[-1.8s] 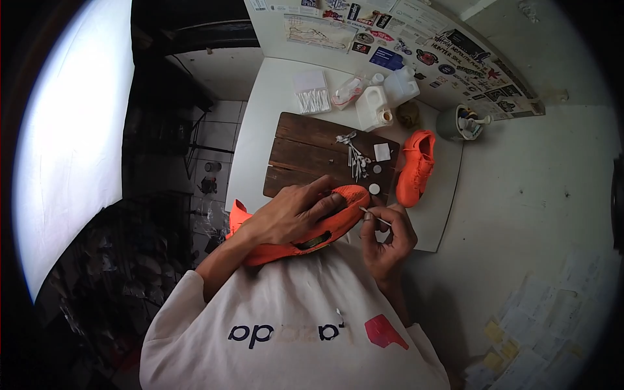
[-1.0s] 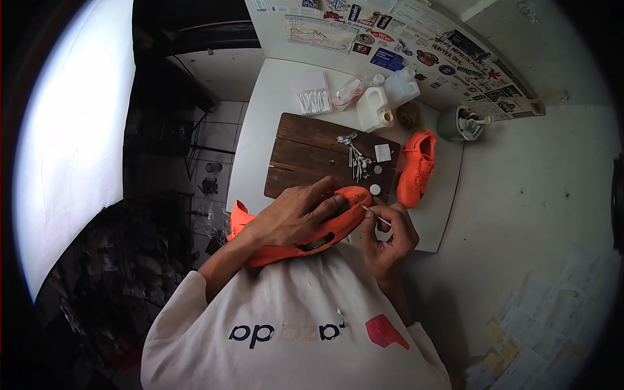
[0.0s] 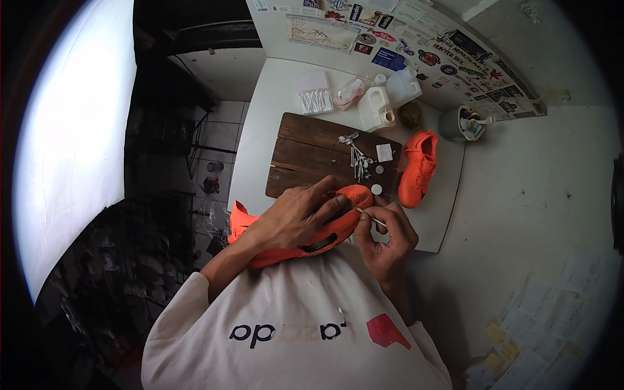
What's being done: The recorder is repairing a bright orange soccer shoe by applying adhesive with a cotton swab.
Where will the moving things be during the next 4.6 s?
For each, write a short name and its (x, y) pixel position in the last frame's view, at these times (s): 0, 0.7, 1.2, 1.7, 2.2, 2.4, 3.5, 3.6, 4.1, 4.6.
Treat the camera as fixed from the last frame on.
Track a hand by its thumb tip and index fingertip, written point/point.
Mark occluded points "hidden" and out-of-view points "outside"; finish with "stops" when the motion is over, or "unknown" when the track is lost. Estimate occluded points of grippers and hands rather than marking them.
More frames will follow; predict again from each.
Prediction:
right hand: (365, 214)/(370, 211) (368, 218)/(371, 215) (368, 217)/(372, 217) (373, 213)/(377, 213) (369, 212)/(374, 211) (370, 212)/(374, 212) (374, 220)/(381, 211) (378, 217)/(385, 202) (369, 224)/(366, 209) (384, 221)/(383, 202)

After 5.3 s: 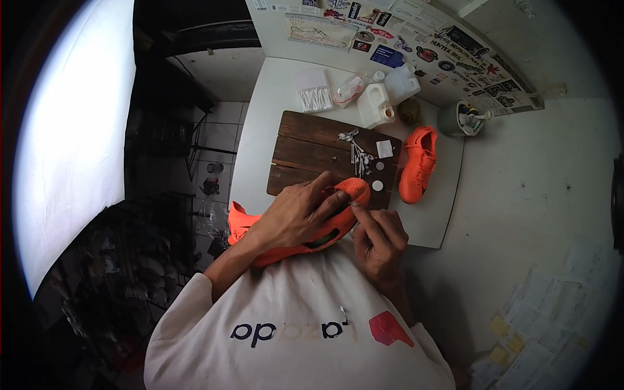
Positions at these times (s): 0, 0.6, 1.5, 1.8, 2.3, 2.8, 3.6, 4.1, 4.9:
cotton swab: (385, 205) (391, 209) (370, 222) (370, 220) (374, 218) (371, 223) (366, 222) stops
right hand: (365, 221)/(358, 200) (386, 219)/(393, 197) (365, 226)/(368, 216) (365, 221)/(367, 213) (364, 216)/(367, 211) (363, 221)/(365, 215) (363, 219)/(366, 217) (362, 222)/(365, 218) (360, 221)/(360, 219)

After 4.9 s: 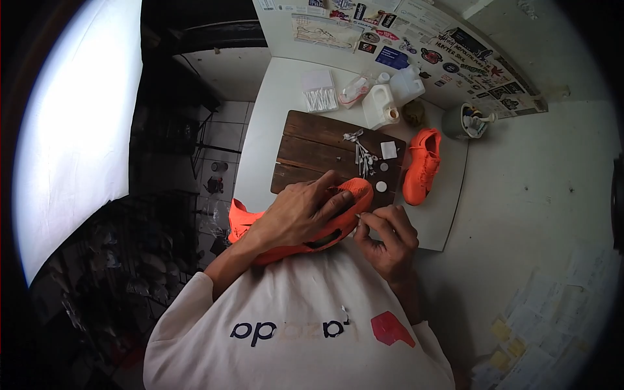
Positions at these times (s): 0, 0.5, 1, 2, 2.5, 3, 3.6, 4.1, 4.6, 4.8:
orange soccer shoe: (306, 229) (305, 229) (306, 230) (303, 227) (304, 229) (305, 229) (305, 186) (304, 170) stops
cotton swab: (365, 220) (366, 220) (366, 219) (370, 210) (368, 215) (375, 213) (392, 193) (351, 174) (342, 185) (342, 185)
left hand: (351, 196)/(337, 188) (351, 196)/(333, 192) (352, 196)/(336, 192) (346, 191)/(331, 184) (346, 195)/(332, 187) (346, 193)/(331, 187) (322, 152)/(317, 146) (320, 133)/(315, 129) (316, 136)/(312, 137) (312, 135)/(310, 139)
right hand: (363, 220)/(363, 217) (366, 221)/(364, 211) (366, 220)/(365, 211) (378, 215)/(379, 203) (366, 218)/(363, 204) (375, 219)/(374, 207) (394, 201)/(389, 187) (351, 177)/(353, 169) (351, 175)/(352, 173) (352, 178)/(352, 179)

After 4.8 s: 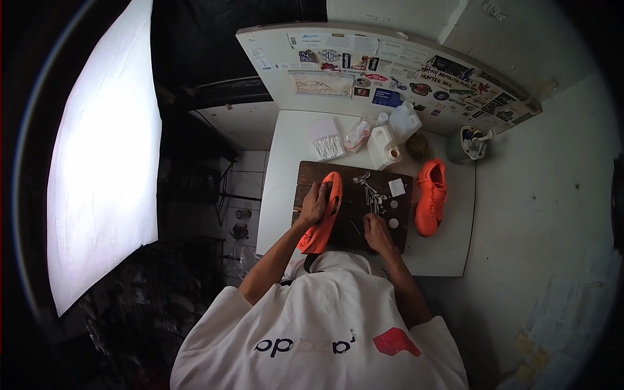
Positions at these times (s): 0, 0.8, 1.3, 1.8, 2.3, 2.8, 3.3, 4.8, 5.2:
white square cotton pad: (397, 187) (394, 187) (405, 190) (398, 151) (392, 194) (388, 194) (380, 197) (368, 216) (368, 225)
left hand: (323, 183)/(322, 186) (323, 204)/(310, 189) (338, 190)/(326, 163) (389, 168)/(378, 123) (384, 176)/(383, 139) (323, 200)/(322, 187) (346, 236)/(343, 231) (374, 224)/(370, 205) (367, 224)/(368, 216)
right hand: (365, 218)/(365, 219) (392, 192)/(395, 187) (407, 191)/(405, 188) (400, 160)/(401, 153) (390, 204)/(394, 196) (394, 203)/(394, 189) (385, 202)/(390, 201) (381, 220)/(383, 212) (377, 224)/(377, 218)

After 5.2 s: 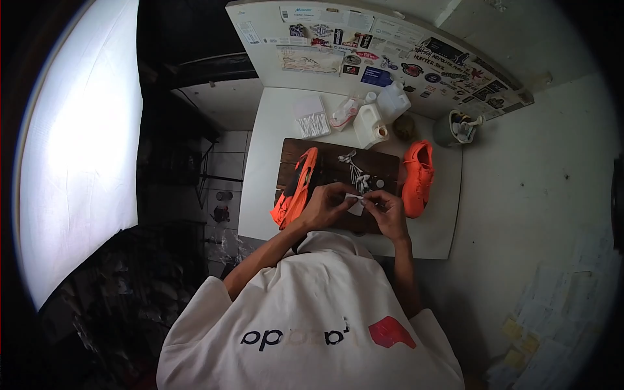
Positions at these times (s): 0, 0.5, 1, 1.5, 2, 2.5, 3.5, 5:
white square cotton pad: (356, 202) (355, 198) (356, 198) (356, 204) (356, 199) (361, 191) (362, 192) (376, 178)
left hand: (353, 202)/(355, 194) (352, 203)/(353, 192) (352, 202)/(354, 192) (355, 198)/(355, 192) (356, 196)/(360, 188) (346, 183)/(338, 170) (351, 188)/(354, 190) (367, 180)/(364, 169)
right hand: (363, 202)/(363, 197) (363, 201)/(363, 196) (363, 196)/(364, 194) (368, 191)/(359, 192) (377, 191)/(367, 187) (367, 196)/(365, 192) (373, 195)/(368, 192) (387, 203)/(383, 201)

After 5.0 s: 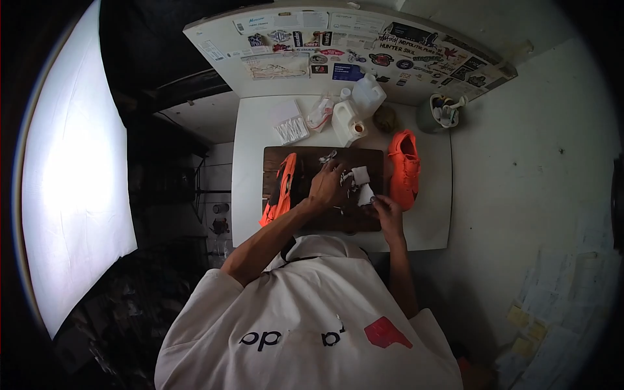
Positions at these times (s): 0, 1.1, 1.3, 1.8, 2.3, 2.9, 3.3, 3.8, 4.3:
thin piece of white cotton: (366, 195) (337, 204) (338, 203) (356, 204) (340, 196) (321, 188) stops
small white cotton tuft: hidden hidden (336, 185) hidden hidden hidden (316, 189) (328, 191) (328, 191)
left hand: (350, 179)/(346, 168) (341, 187)/(342, 184) (341, 188)/(341, 187) (333, 190)/(332, 182) (345, 208)/(347, 198) (314, 193)/(315, 194) (312, 191)/(316, 185) (322, 191)/(325, 187) (318, 195)/(325, 189)
right hand: (374, 199)/(371, 197) (364, 193)/(358, 192) (365, 191)/(361, 190) (362, 201)/(359, 197) (353, 207)/(352, 202) (331, 206)/(332, 200) (333, 204)/(334, 201) (342, 198)/(346, 196) (339, 198)/(339, 192)

